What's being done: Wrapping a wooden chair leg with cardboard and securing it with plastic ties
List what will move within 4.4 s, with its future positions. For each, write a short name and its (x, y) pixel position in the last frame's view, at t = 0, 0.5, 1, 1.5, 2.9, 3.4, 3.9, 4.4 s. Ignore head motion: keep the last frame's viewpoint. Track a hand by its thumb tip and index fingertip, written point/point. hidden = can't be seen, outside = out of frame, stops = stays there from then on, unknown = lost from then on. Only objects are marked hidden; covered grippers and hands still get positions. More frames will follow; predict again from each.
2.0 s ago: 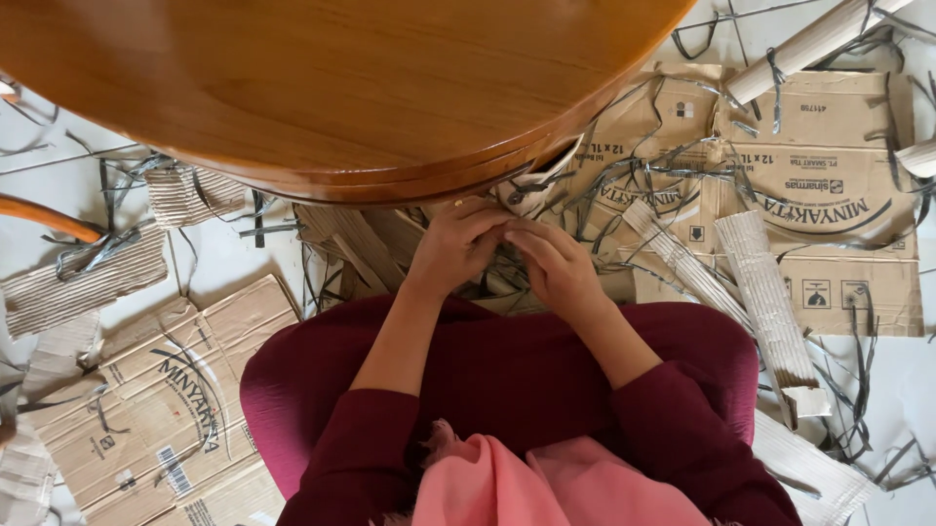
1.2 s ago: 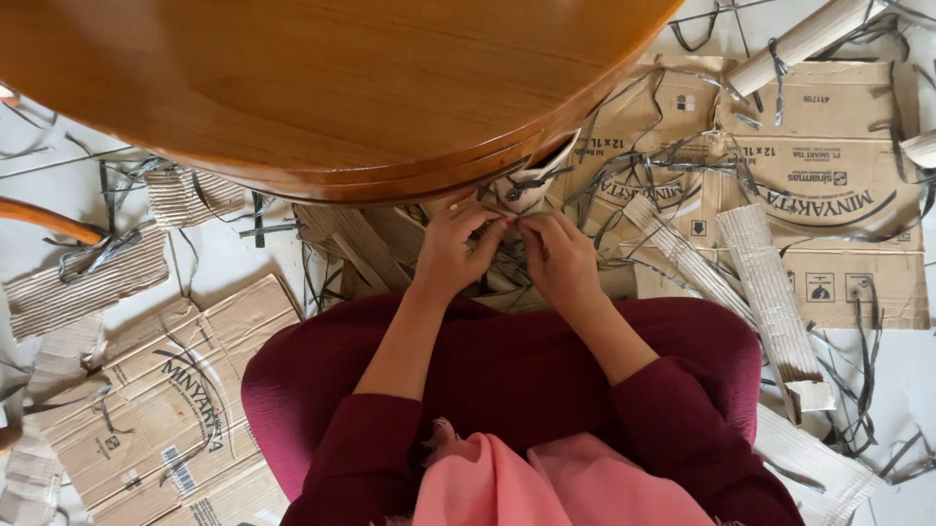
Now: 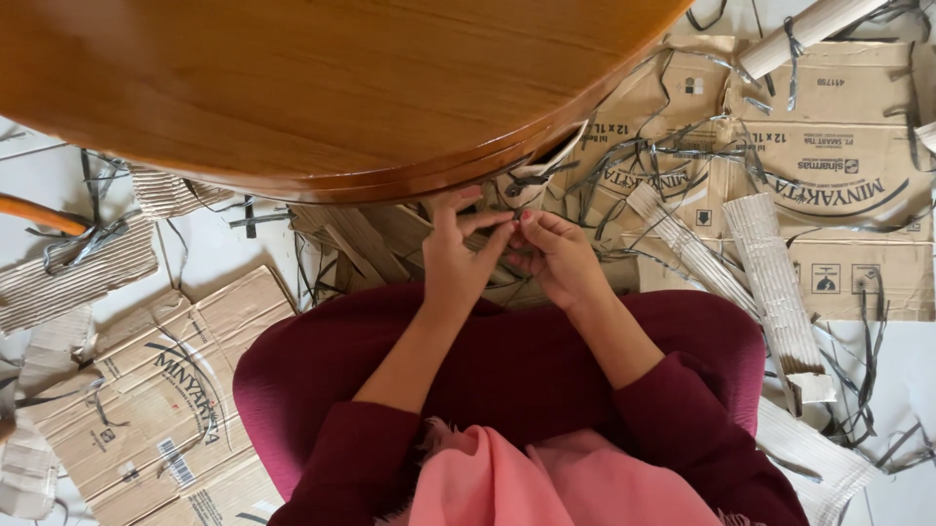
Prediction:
dark plastic tie: hidden hidden (494, 236) (501, 247) (535, 251) (544, 266) (563, 235) (565, 226)
left hand: (506, 221)/(473, 187) (480, 209)/(466, 206) (471, 240)/(477, 219) (501, 254)/(488, 261) (515, 257)/(518, 271) (498, 252)/(503, 275) (503, 255)/(508, 272) (492, 241)/(492, 245)
right hand: (523, 217)/(518, 227) (540, 212)/(542, 211) (511, 259)/(513, 268) (510, 260)/(519, 280) (560, 232)/(554, 233) (590, 272)/(572, 267) (611, 195)/(602, 198) (644, 189)/(648, 188)

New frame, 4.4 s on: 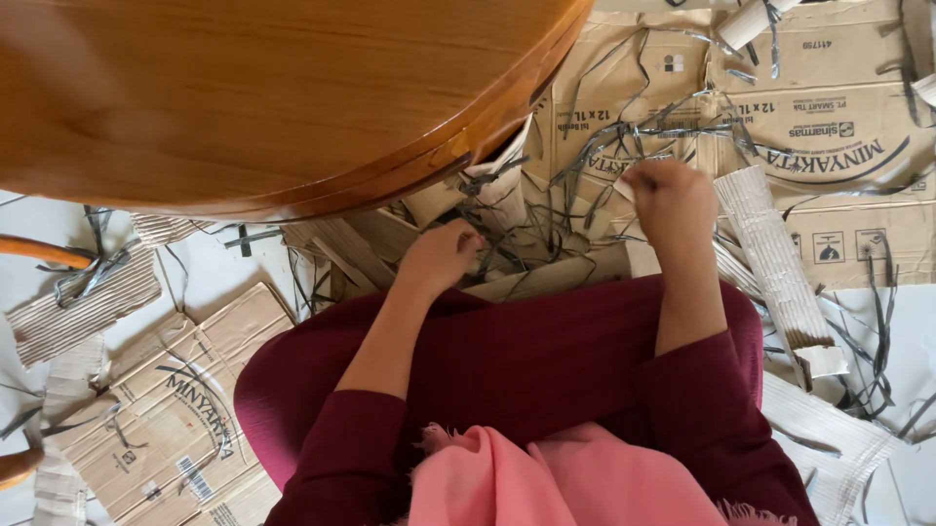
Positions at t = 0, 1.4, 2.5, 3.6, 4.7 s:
dark plastic tie: (548, 219) (510, 238) (500, 230) (488, 232) (511, 232)
left hand: (475, 240)/(477, 243) (487, 278)/(486, 284) (493, 234)/(495, 233) (446, 223)/(453, 220) (508, 230)/(505, 228)
right hand: (625, 175)/(629, 174) (539, 216)/(531, 206) (511, 245)/(515, 250) (500, 259)/(495, 256) (525, 238)/(522, 238)

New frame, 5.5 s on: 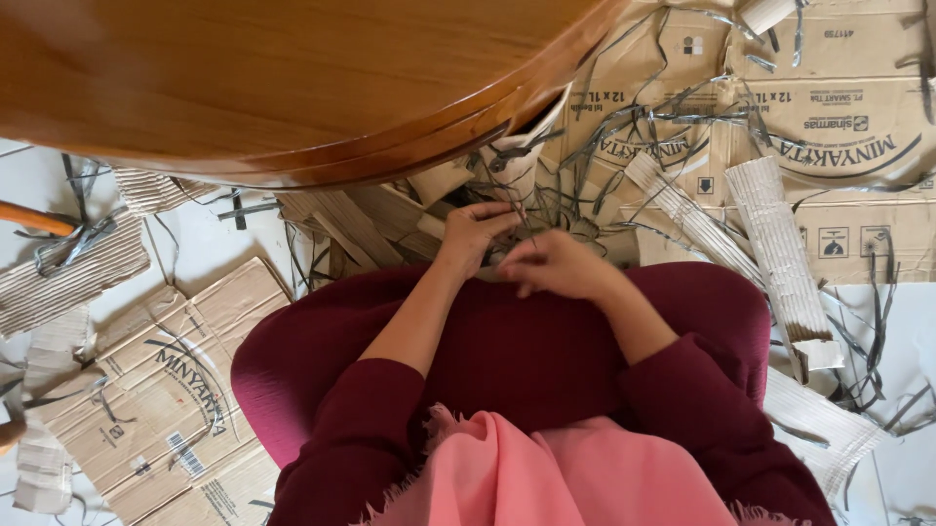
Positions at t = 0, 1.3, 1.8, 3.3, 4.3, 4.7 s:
round wooden table: (292, 77) (292, 77) (292, 77) (292, 77) outside outside
left hand: (525, 215)/(515, 205) (519, 219)/(512, 210) (517, 217)/(511, 206) (485, 206)/(469, 201) (276, 133)/(187, 114) (282, 117)/(222, 98)
right hand: (510, 275)/(500, 271) (526, 207)/(520, 201) (527, 208)/(516, 204) (541, 216)/(541, 215) (538, 142)/(532, 138) (563, 135)/(558, 136)

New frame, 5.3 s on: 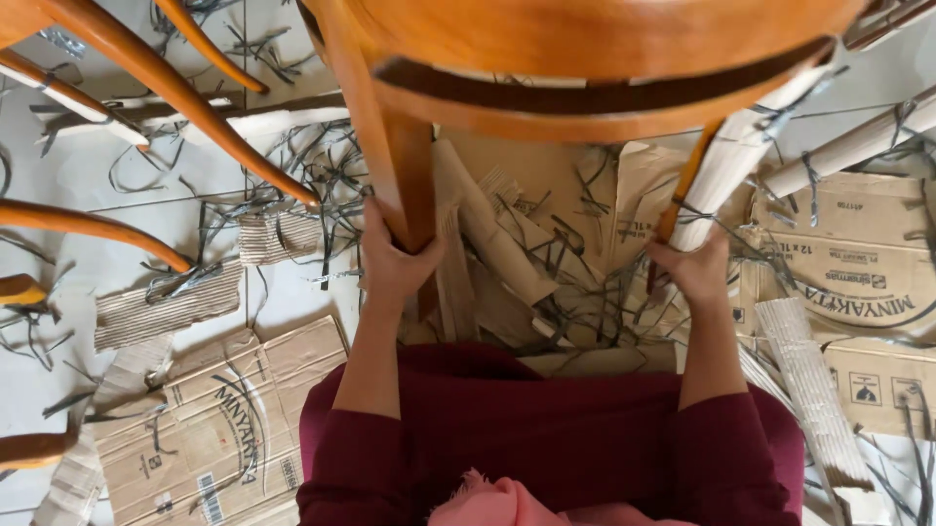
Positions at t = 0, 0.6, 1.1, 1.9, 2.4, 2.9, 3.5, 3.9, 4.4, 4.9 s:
round wooden table: (570, 58) (572, 95) (556, 95) (595, 125) (624, 145) (664, 179) (691, 225) stops
curled cardboard sheet: hidden hidden (497, 315) (434, 293) (456, 299) (453, 299) (470, 318) (492, 327) (542, 365) (593, 322)
left hand: (434, 238)/(396, 213) (489, 278)/(461, 249) (508, 276)/(474, 242) (569, 277)/(539, 249) (590, 293)/(557, 258) (607, 314)/(573, 259) (537, 357)/(539, 332) (553, 348)/(540, 324) (582, 416)/(575, 338) (538, 318)/(548, 294)
right hand: (641, 248)/(665, 225) (623, 278)/(728, 259) (497, 368)/(501, 311) (501, 392)/(505, 370) (521, 391)/(527, 372) (520, 370)/(535, 373) (577, 350)/(579, 325) (606, 342)/(602, 320) (551, 364)/(568, 347) (609, 328)/(629, 311)

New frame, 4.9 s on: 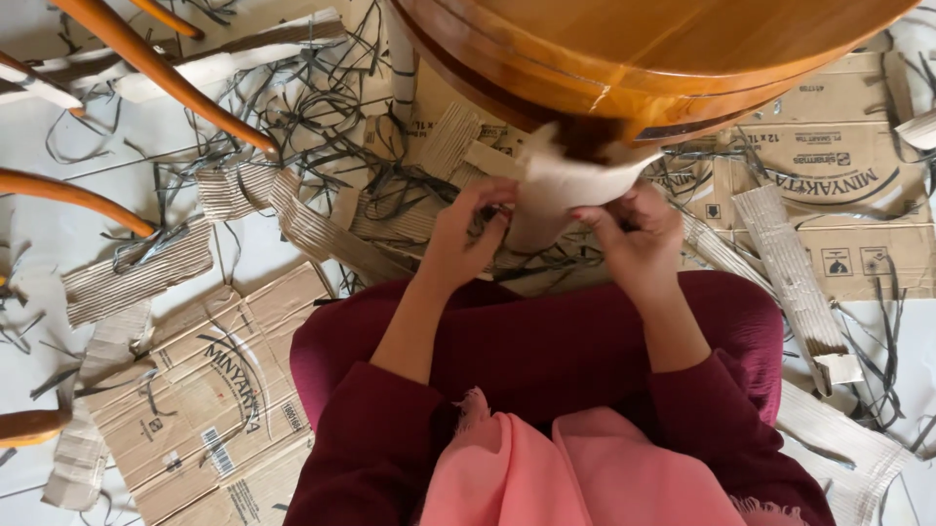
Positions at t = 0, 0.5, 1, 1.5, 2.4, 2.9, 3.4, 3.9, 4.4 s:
curled cardboard sheet: (559, 190) (579, 190) (572, 183) (565, 180) (558, 208) stops
dark plastic tie: hidden hidden (463, 229) (459, 257) (586, 248) (589, 242) (594, 243) (569, 166) (526, 174)
left hand: (509, 210)/(515, 181) (493, 270)/(499, 235) (484, 254)/(489, 249) (487, 280)/(480, 289) (565, 265)/(551, 266) (562, 237)/(581, 225) (535, 218)/(537, 218) (501, 172)/(489, 136) (513, 169)/(518, 152)
right hand: (580, 213)/(598, 192) (577, 210)/(617, 180) (550, 203)/(580, 183) (545, 204)/(579, 188) (631, 225)/(637, 235) (606, 234)/(614, 248) (683, 268)/(673, 276) (666, 157)/(655, 161) (605, 160)/(614, 186)

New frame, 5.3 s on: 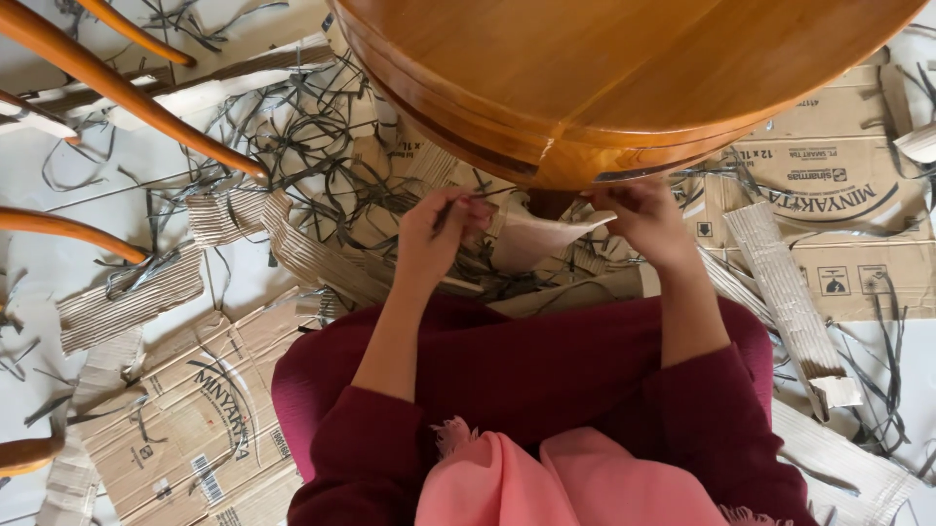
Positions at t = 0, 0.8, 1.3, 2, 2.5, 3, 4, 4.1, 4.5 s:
curled cardboard sheet: (535, 237) (539, 219) (534, 212) (536, 203) (543, 203) (532, 205) stops
dark plastic tie: (483, 197) (494, 245) (519, 255) (566, 248) (568, 224) (570, 221) (556, 217) (547, 220) (546, 231)
left hand: (465, 200)/(479, 199) (479, 255)/(492, 256) (532, 284)/(535, 277) (552, 232)/(575, 229) (547, 234)/(566, 238) (549, 237)/(564, 233) (545, 246)/(537, 213) (538, 246)/(530, 221) (538, 235)/(536, 223)
right hand: (600, 198)/(594, 201) (529, 224)/(589, 243) (522, 217)/(567, 240) (578, 290)/(577, 282) (580, 231)/(566, 233) (571, 229)/(576, 218) (558, 217)/(562, 223) (555, 221)/(554, 222) (553, 235)/(556, 236)

